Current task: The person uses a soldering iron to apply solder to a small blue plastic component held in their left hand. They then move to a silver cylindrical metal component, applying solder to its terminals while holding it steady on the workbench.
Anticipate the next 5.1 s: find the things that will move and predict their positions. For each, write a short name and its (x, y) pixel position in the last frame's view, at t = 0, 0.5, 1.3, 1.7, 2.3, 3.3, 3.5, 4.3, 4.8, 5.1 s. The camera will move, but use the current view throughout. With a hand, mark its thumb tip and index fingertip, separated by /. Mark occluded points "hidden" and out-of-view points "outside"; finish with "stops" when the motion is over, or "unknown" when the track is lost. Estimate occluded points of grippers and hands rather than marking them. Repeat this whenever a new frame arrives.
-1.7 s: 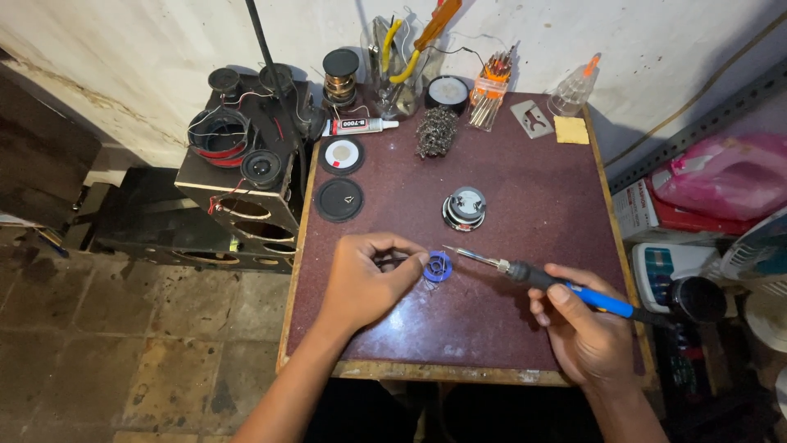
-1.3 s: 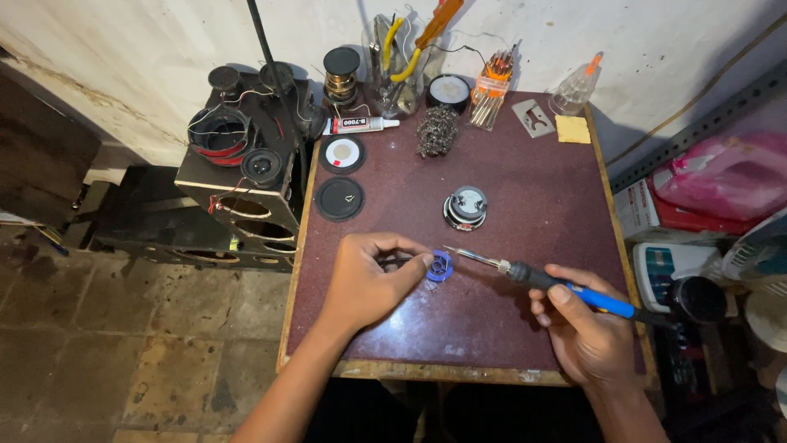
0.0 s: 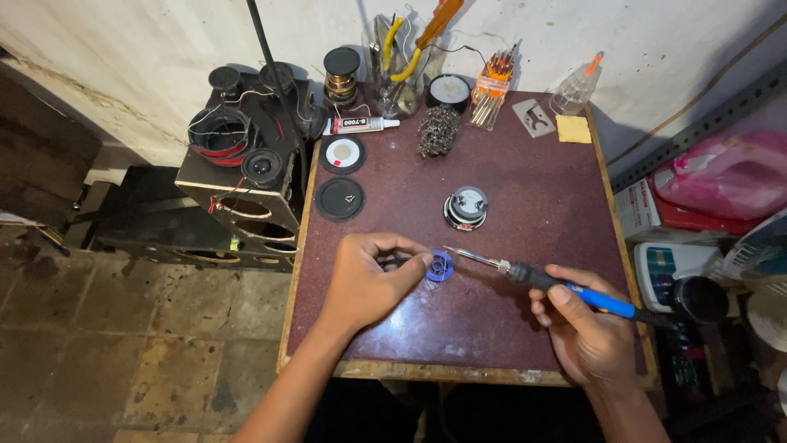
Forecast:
right hand: (554, 292)/(548, 272) (554, 290)/(548, 272) (555, 290)/(549, 272) (554, 291)/(548, 272) (552, 292)/(545, 273) (550, 293)/(544, 272) (552, 292)/(546, 271) (565, 293)/(560, 272) stops

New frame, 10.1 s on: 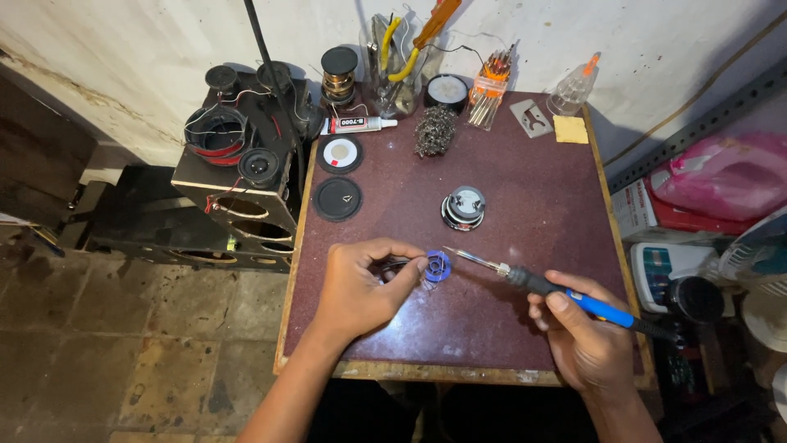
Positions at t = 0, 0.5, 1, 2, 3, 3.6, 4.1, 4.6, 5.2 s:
blue and black soldering iron: (542, 285) (567, 274) (572, 275) (568, 275) (564, 277) (568, 277) (550, 285) (545, 290) (545, 290)
steel wool ball: (434, 130) (434, 130) (443, 129) hidden hidden (397, 140) stops
left hand: (422, 261)/(428, 262) (414, 161)/(415, 156) (453, 140)/(451, 140) (421, 98)/(427, 105) (422, 102)/(428, 106) (422, 176)/(426, 172) (421, 260)/(425, 255) stops
right hand: (553, 298)/(547, 276) (579, 287)/(578, 264) (579, 285)/(577, 261) (576, 289)/(574, 265) (573, 289)/(570, 265) (583, 288)/(577, 268) (566, 296)/(556, 274) (561, 301)/(552, 278) (559, 301)/(550, 278)

